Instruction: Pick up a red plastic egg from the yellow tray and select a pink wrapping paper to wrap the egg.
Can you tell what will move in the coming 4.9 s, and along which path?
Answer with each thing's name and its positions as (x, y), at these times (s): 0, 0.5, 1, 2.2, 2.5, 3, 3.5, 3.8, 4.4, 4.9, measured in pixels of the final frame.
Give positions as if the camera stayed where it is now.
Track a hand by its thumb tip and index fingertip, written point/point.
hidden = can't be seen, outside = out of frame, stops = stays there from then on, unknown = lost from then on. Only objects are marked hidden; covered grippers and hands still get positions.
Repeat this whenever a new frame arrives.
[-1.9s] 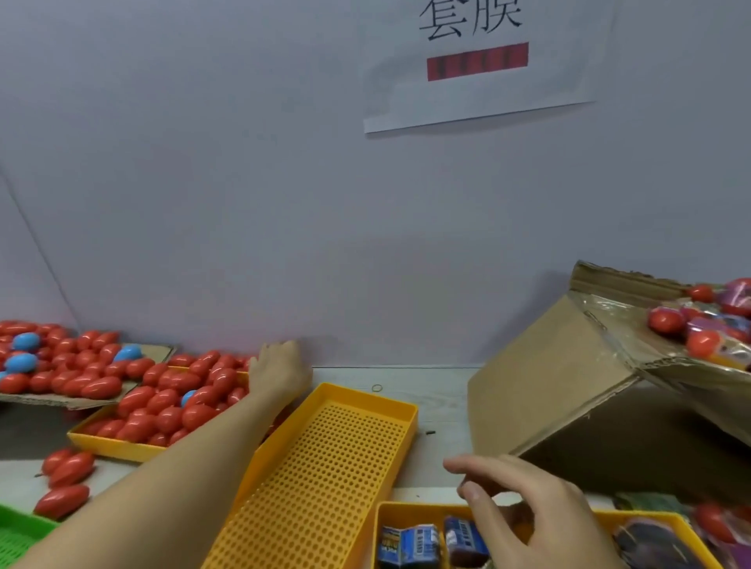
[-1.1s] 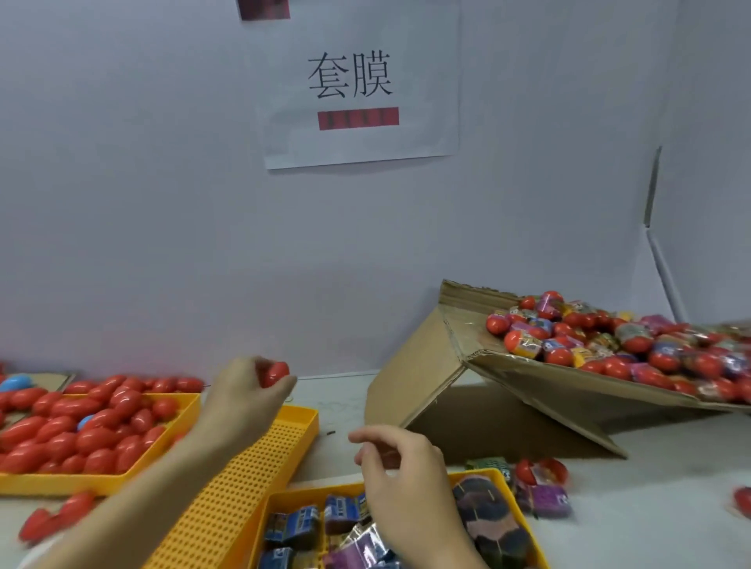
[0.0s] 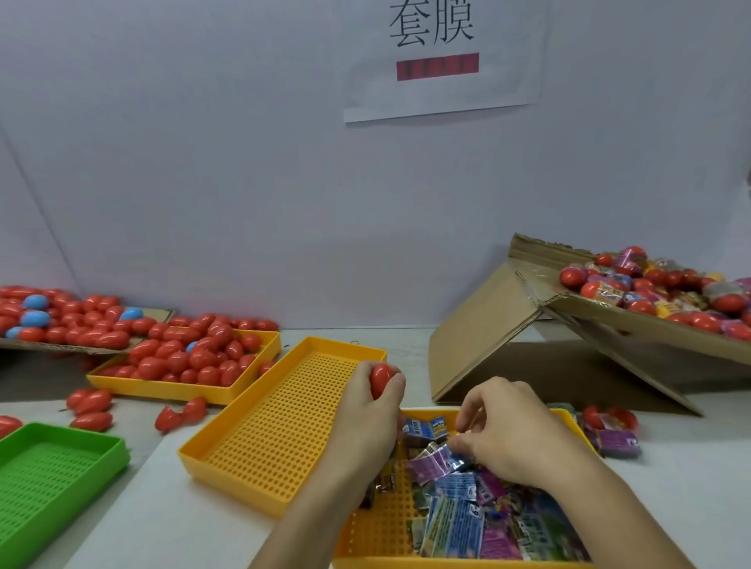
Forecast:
red plastic egg: (383, 380) (384, 378) (378, 373) (376, 400) (385, 397) (389, 398) (381, 391) (367, 385) (387, 392) (391, 399)
pink wrapper sleeve: (433, 463) hidden hidden (437, 412) (444, 379) (446, 372) (435, 366) (411, 357) (426, 373) (436, 373)
left hand: (400, 368)/(403, 372) (386, 373)/(400, 363) (388, 368)/(397, 358) (386, 382)/(387, 378) (440, 380)/(437, 383) (443, 387)/(439, 384) (427, 370)/(429, 387) (413, 362)/(413, 369) (428, 370)/(431, 384) (433, 372)/(439, 389)
right hand: (438, 439)/(454, 431) (395, 468)/(395, 465) (406, 458)/(408, 460) (433, 407)/(437, 410) (442, 376)/(440, 368) (456, 366)/(453, 352) (445, 366)/(438, 348) (455, 359)/(444, 351) (429, 367)/(434, 340) (434, 386)/(424, 340)

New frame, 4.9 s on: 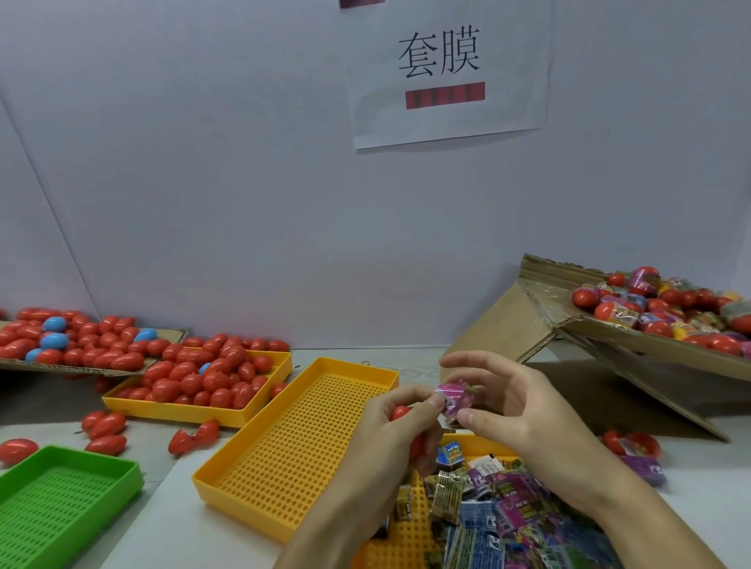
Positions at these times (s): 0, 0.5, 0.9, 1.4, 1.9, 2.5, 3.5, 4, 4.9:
red plastic egg: (407, 425) (410, 432) (403, 421) (403, 416) (383, 407) (396, 413) (396, 412) (393, 412) (416, 404)
pink wrapper sleeve: (453, 399) (456, 409) (460, 399) (456, 399) (428, 380) (438, 390) (442, 397) (441, 407) (473, 386)
left hand: (449, 398)/(455, 414) (456, 411)/(454, 427) (450, 397)/(449, 406) (447, 399)/(447, 394) (417, 378)/(426, 381) (433, 387)/(441, 393) (432, 392)/(442, 397) (427, 389)/(437, 394) (443, 403)/(441, 397)
right hand: (451, 412)/(439, 364) (454, 399)/(447, 348) (449, 395)/(444, 350) (441, 404)/(438, 360) (440, 403)/(439, 365) (453, 379)/(431, 389) (452, 378)/(439, 393) (441, 388)/(429, 403) (474, 376)/(464, 383)

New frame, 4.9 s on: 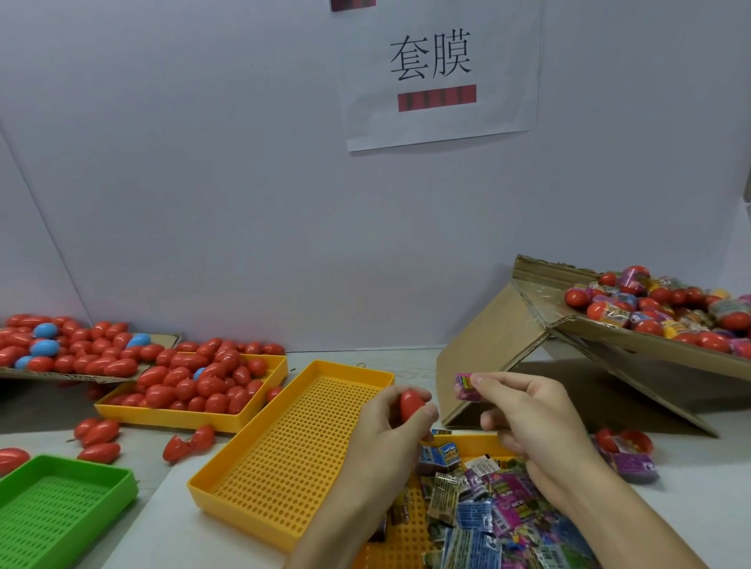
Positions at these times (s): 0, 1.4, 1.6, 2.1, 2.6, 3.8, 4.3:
red plastic egg: (412, 406) (395, 409) (390, 407) (400, 408) (430, 404) stops
pink wrapper sleeve: (468, 387) (435, 398) (430, 403) (445, 397) (446, 382) (443, 389) (446, 391)
left hand: (439, 404)/(437, 399) (430, 397)/(434, 406) (426, 394)/(427, 398) (428, 398)/(431, 398) (438, 394)/(442, 393) (439, 395)/(438, 381) (444, 400)/(441, 386)
right hand: (469, 377)/(459, 385) (444, 400)/(425, 397) (438, 408)/(421, 408) (451, 387)/(440, 392) (455, 383)/(445, 378) (451, 390)/(442, 377) (456, 379)/(444, 378)

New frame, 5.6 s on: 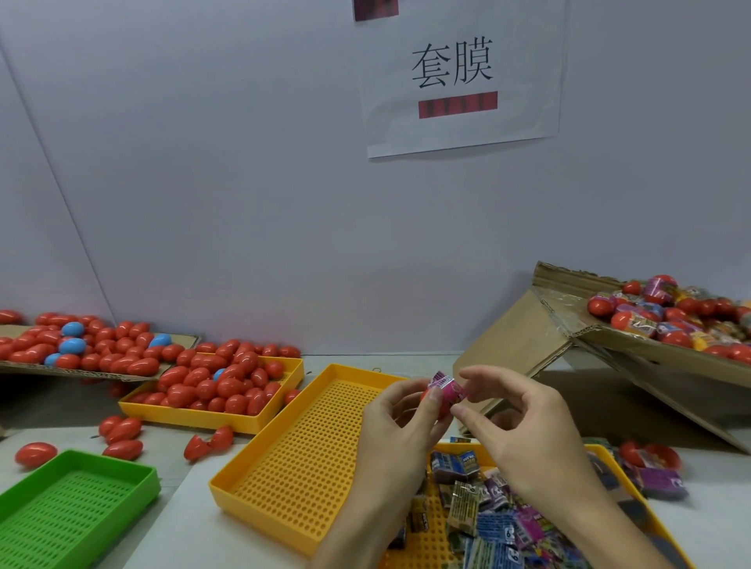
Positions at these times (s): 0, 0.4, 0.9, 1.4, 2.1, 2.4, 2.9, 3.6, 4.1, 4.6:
pink wrapper sleeve: (445, 391) (450, 395) (435, 399) (433, 401) (436, 398) (443, 402) (445, 398) stops
left hand: (446, 386)/(449, 382) (451, 391)/(458, 391) (452, 388)/(464, 416) (460, 394)/(465, 426) (467, 400)/(471, 429) (466, 410)/(473, 433) (465, 390)/(485, 432) (460, 384)/(481, 434) (443, 376)/(481, 393) (422, 376)/(472, 393)
right hand: (452, 408)/(456, 371) (428, 426)/(447, 361) (427, 432)/(438, 373) (432, 440)/(430, 374) (436, 439)/(438, 360) (444, 442)/(450, 361) (449, 431)/(453, 354) (442, 428)/(447, 358) (439, 424)/(449, 359) (437, 425)/(448, 366)

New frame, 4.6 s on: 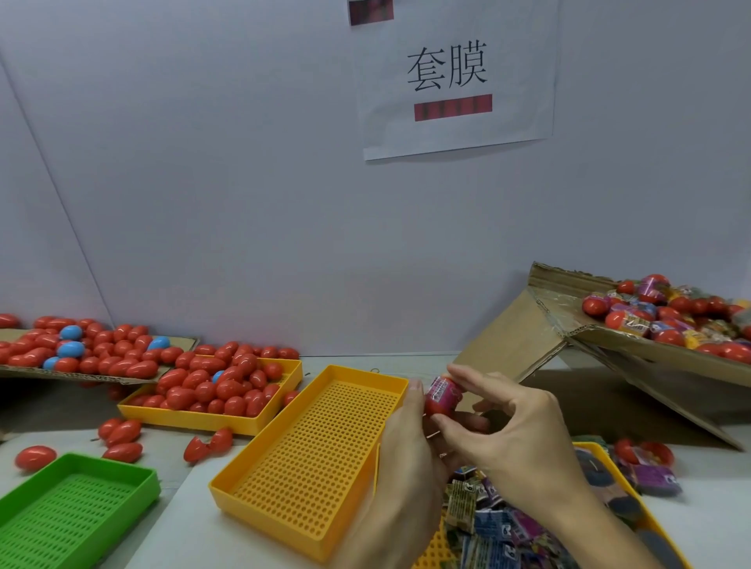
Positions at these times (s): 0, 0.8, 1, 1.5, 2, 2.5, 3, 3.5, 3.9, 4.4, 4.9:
left hand: (419, 377)/(468, 392) (431, 386)/(464, 393) (434, 384)/(468, 397) (434, 383)/(465, 402) (427, 391)/(470, 401) (418, 393)/(461, 401) (421, 395)/(456, 398) (422, 399)/(458, 400) (428, 397)/(465, 398) (418, 394)/(453, 399) (451, 383)/(473, 415)
right hand: (434, 425)/(445, 366) (435, 429)/(442, 367) (435, 428)/(443, 370) (430, 431)/(438, 364) (428, 432)/(435, 378) (427, 434)/(437, 375) (425, 428)/(441, 368) (435, 424)/(433, 372) (437, 423)/(436, 368) (435, 426)/(433, 373) (446, 417)/(439, 369)

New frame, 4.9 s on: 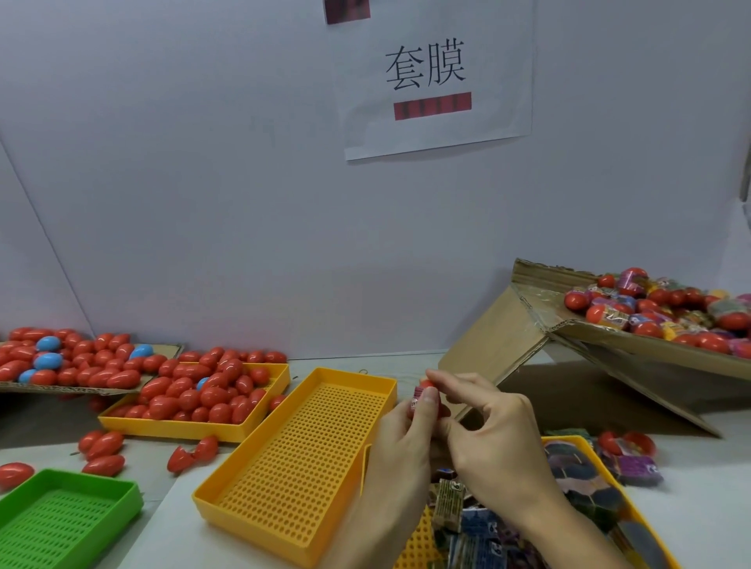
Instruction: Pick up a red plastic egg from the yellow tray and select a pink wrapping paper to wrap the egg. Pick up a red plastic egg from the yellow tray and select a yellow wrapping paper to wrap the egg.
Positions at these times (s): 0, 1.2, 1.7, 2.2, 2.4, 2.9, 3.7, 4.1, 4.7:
red plastic egg: (427, 398) (505, 272) hidden hidden hidden hidden hidden hidden hidden
red plastic egg: (259, 375) (259, 375) (259, 375) (297, 362) (315, 356) (371, 336) (392, 410) (396, 412) (406, 408)
yellow wrapper sleeve: (448, 506) (448, 506) (448, 506) (448, 506) (448, 506) (448, 506) (448, 500) (445, 494) (467, 461)
left hand: (434, 383)/(457, 414) (517, 252)/(498, 278) (348, 350)/(344, 348) (260, 369)/(268, 362) (258, 364)/(266, 360) (387, 337)/(386, 325) (414, 400)/(414, 393) (393, 400)/(409, 388) (402, 389)/(416, 384)
right hand: (431, 416)/(423, 369) (433, 414)/(424, 379) (430, 428)/(412, 410) (428, 437)/(405, 419) (429, 433)/(405, 413) (449, 442)/(436, 458) (424, 507)/(437, 473) (432, 476)/(449, 468) (441, 450)/(434, 464)

